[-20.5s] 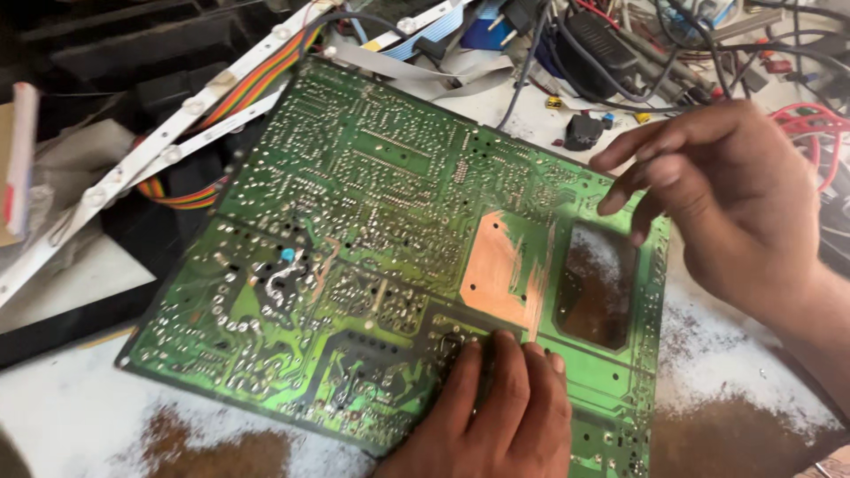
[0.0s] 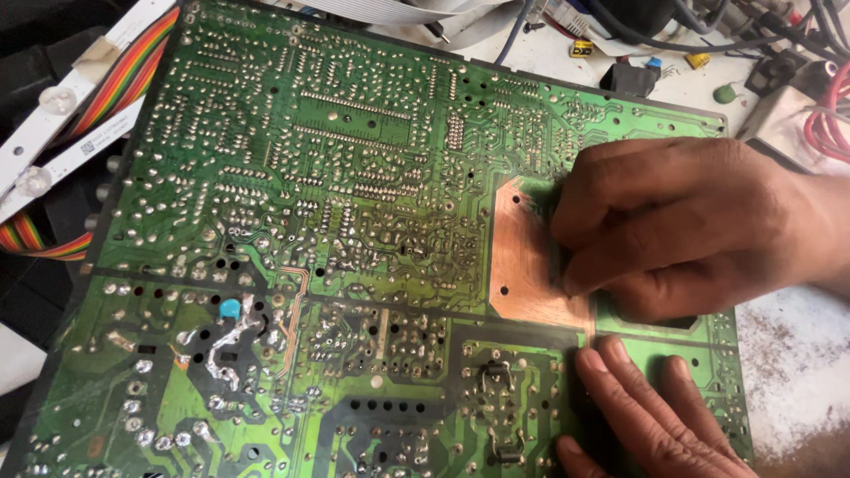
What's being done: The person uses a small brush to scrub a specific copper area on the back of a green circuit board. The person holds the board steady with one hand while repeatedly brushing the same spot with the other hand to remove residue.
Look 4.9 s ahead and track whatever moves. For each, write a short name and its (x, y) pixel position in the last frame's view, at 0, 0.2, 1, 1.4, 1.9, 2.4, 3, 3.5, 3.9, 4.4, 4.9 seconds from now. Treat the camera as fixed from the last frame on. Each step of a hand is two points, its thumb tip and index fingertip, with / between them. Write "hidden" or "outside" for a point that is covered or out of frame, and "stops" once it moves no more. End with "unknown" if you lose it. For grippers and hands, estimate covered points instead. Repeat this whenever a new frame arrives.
green circuit board: hidden (438, 285) (440, 287) (439, 281) (425, 299) (435, 271) (377, 364) (353, 380) (355, 362) (360, 363) (359, 370)
small thin metal scrubbing tool: hidden hidden hidden hidden (594, 152) (585, 179) (539, 143) (416, 467) outside (438, 461) (424, 346)
right hand: (594, 284)/(567, 277) (585, 270)/(564, 270) (603, 275)/(578, 272) (616, 248)/(594, 247) (632, 164)/(632, 138) (621, 192)/(613, 165) (560, 150)/(533, 106) (466, 443)/(437, 467) (463, 466)/outside (484, 434)/(442, 462) (452, 336)/(424, 330)

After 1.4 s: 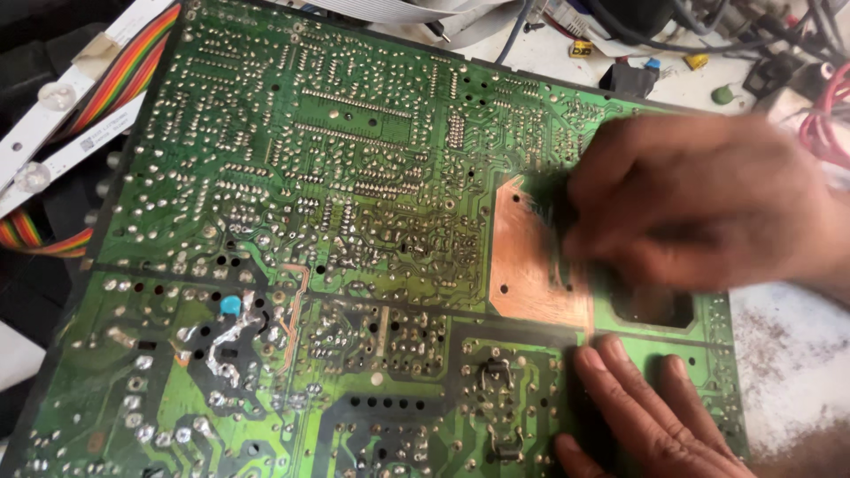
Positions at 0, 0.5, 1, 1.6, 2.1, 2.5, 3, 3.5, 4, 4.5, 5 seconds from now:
green circuit board: (440, 283) (425, 300) (435, 272) (378, 362) (355, 377) (356, 361) (362, 361) (360, 368) (363, 362) (364, 367) (369, 368)
small thin metal scrubbing tool: hidden (590, 157) (581, 183) (534, 148) (415, 461) (424, 473) (437, 457) (424, 344) (449, 448) (453, 432) (449, 438)
left hand: (623, 446)/(603, 384) (711, 441)/(701, 389) (718, 433)/(686, 377) (422, 331)/(384, 274) (390, 362)/(403, 284) (372, 335)/(401, 278) (369, 337)/(398, 276) (357, 344)/(395, 276) (376, 329)/(413, 268) (404, 332)/(401, 272) (404, 329)/(398, 269)
right hand: (611, 250)/(590, 249) (626, 168)/(626, 143) (615, 195)/(607, 169) (555, 154)/(528, 113) (464, 437)/(436, 460) (462, 461)/(431, 471) (482, 430)/(441, 457) (451, 335)/(424, 328) (493, 433)/(471, 445) (501, 413)/(474, 428) (502, 423)/(474, 436)

